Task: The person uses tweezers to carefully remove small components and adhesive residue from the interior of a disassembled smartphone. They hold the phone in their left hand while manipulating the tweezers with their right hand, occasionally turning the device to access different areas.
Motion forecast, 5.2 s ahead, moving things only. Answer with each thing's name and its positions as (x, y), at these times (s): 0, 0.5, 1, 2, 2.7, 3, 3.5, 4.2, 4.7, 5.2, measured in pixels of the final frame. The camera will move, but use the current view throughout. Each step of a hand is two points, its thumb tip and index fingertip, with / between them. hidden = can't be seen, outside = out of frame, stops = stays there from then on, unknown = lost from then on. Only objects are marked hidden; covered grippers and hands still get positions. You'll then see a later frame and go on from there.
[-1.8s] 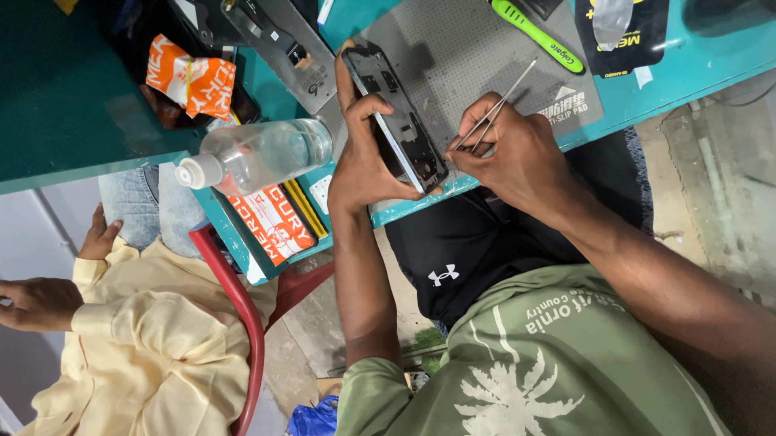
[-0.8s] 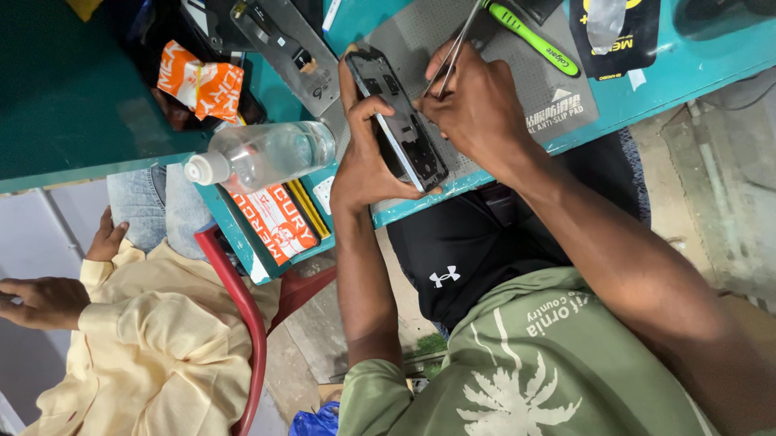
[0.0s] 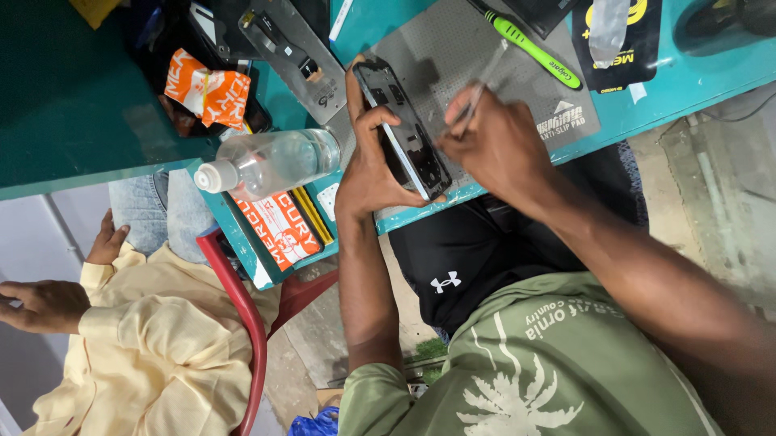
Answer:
metal tweezers: (478, 92) (464, 66) (444, 26) (497, 105) (489, 107) (479, 112) (476, 90) (474, 95) (486, 128) (454, 73)
right hand: (438, 140)/(454, 117) (434, 121)/(443, 100) (411, 80)/(422, 58) (447, 129)/(461, 114) (441, 129)/(453, 119) (442, 136)/(451, 128) (437, 123)/(447, 111) (438, 127)/(447, 116) (451, 156)/(460, 145) (425, 117)/(434, 106)

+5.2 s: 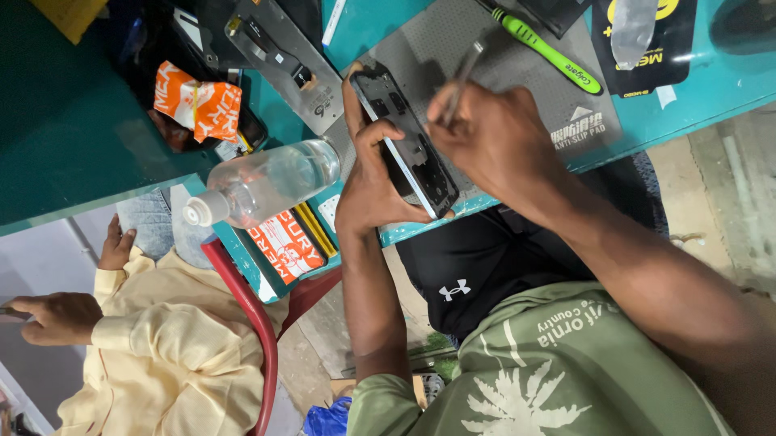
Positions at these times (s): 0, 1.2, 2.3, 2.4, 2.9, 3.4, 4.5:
metal tweezers: (461, 82) (415, 20) (417, 0) (420, 1) outside outside (481, 36)
right hand: (431, 130)/(440, 117) (393, 65)/(402, 55) (392, 52)/(398, 39) (401, 56)/(404, 44) (404, 60)/(409, 42) (406, 46)/(412, 32) (434, 98)/(437, 87)

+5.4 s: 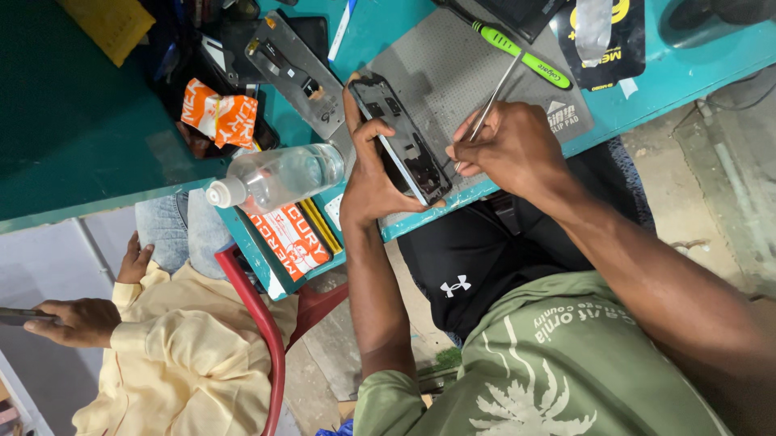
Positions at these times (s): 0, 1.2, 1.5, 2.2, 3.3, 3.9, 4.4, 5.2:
metal tweezers: (493, 99) (530, 116) (537, 114) (555, 88) (484, 53) (454, 56) stops
right hand: (450, 145)/(459, 140) (492, 149)/(498, 130) (496, 146)/(505, 127) (487, 171)/(517, 108) (465, 136)/(463, 68) (521, 155)/(526, 86) (576, 162)/(629, 73) (580, 159)/(615, 81)

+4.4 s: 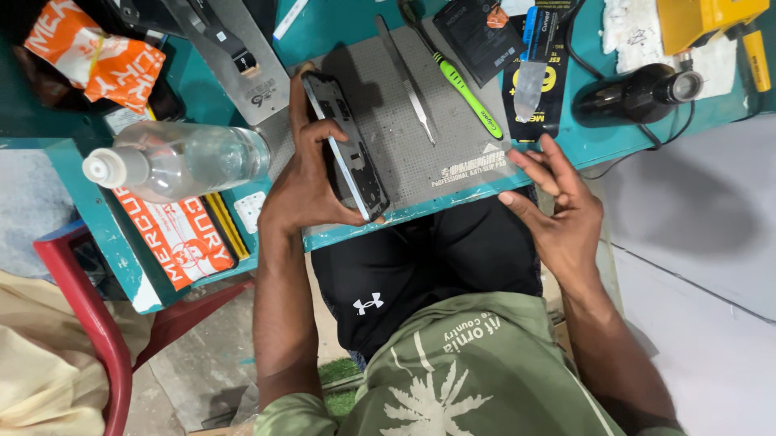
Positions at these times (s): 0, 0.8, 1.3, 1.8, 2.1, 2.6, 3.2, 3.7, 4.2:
disassembled smartphone frame: (347, 147) (343, 150) (334, 205) (354, 292) (334, 258) (341, 245) (366, 274) (337, 260) (372, 278)
green Colgate toothbrush: (463, 88) (463, 88) (466, 73) (488, 147) (494, 215) (478, 310) (435, 221) (485, 312) (462, 289)
left hand: (378, 211)/(341, 130) (378, 213)/(337, 135) (376, 281)/(312, 196) (367, 370)/(326, 296) (392, 335)/(303, 271) (397, 321)/(330, 256) (396, 351)/(347, 285) (385, 342)/(315, 281) (405, 364)/(361, 299)
right hand: (500, 198)/(544, 135) (502, 195)/(540, 138) (456, 82)/(455, 63) (443, 167)/(410, 156) (442, 222)/(433, 201) (433, 285)/(430, 264) (373, 171)/(370, 166) (442, 302)/(444, 284) (410, 247)/(413, 230)

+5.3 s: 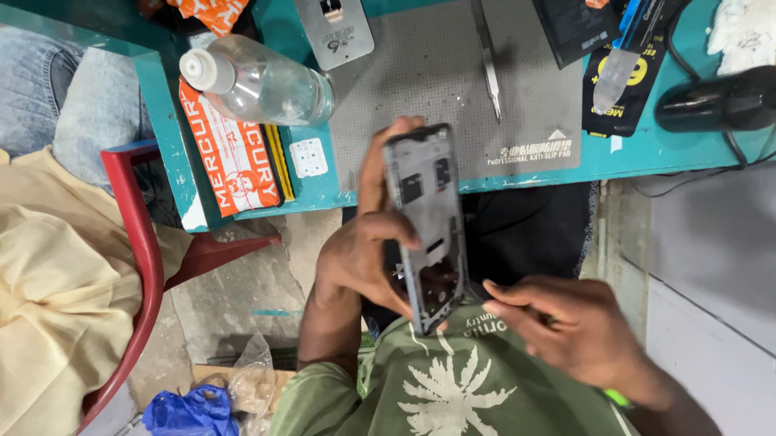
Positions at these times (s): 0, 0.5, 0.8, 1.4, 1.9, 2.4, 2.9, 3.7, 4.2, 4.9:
disassembled smartphone frame: (427, 226) (418, 204) (421, 214) (432, 264) (418, 245) (404, 157) (407, 143) (410, 146) (404, 149) (411, 140)
metal tweezers: (487, 58) (487, 58) (487, 58) (487, 58) (487, 58) (487, 58) (543, 33) (456, 19) stops
green Colgate toothbrush: (552, 345) (548, 276) (561, 278) (592, 173) (579, 106) (602, 34) stops
left hand: (430, 321)/(415, 237) (440, 296)/(392, 204) (430, 310)/(400, 214) (423, 363)/(405, 270) (402, 345)/(387, 244) (429, 235)/(396, 142) (431, 213)/(399, 126) (432, 223)/(398, 131) (425, 228)/(394, 137) (431, 219)/(402, 123)
right hand: (495, 312)/(491, 292) (534, 258)/(502, 239) (533, 296)/(501, 275) (505, 180)/(505, 173) (537, 88)/(534, 58) (480, 67)/(507, 41) (506, 64)/(528, 35) (425, 58)/(446, 25) (421, 56)/(444, 25) (426, 52)/(449, 18)

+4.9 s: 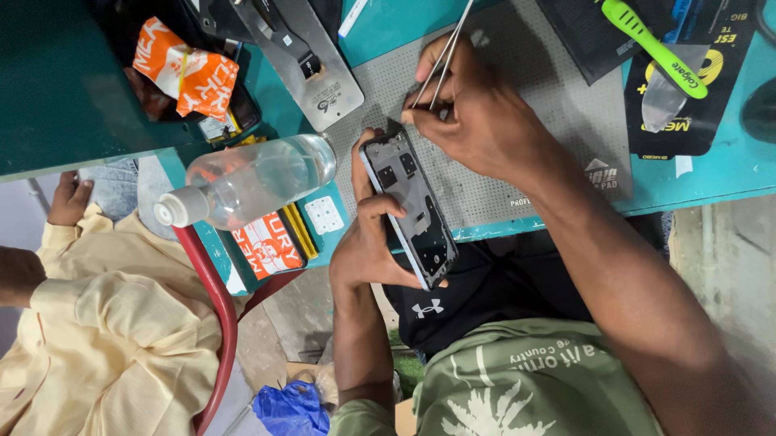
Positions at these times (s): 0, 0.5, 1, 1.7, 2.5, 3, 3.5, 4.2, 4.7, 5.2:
metal tweezers: (446, 56) (446, 54) (437, 61) (426, 56) (438, 61) (435, 69) (425, 67) (401, 49) (433, 41) (438, 41)
right hand: (412, 109)/(429, 68) (407, 114)/(429, 73) (404, 114)/(419, 79) (405, 118)/(419, 75) (402, 116)/(422, 82) (401, 118)/(418, 96) (403, 119)/(413, 91) (402, 112)/(409, 86) (411, 114)/(422, 78) (412, 96)/(428, 64)

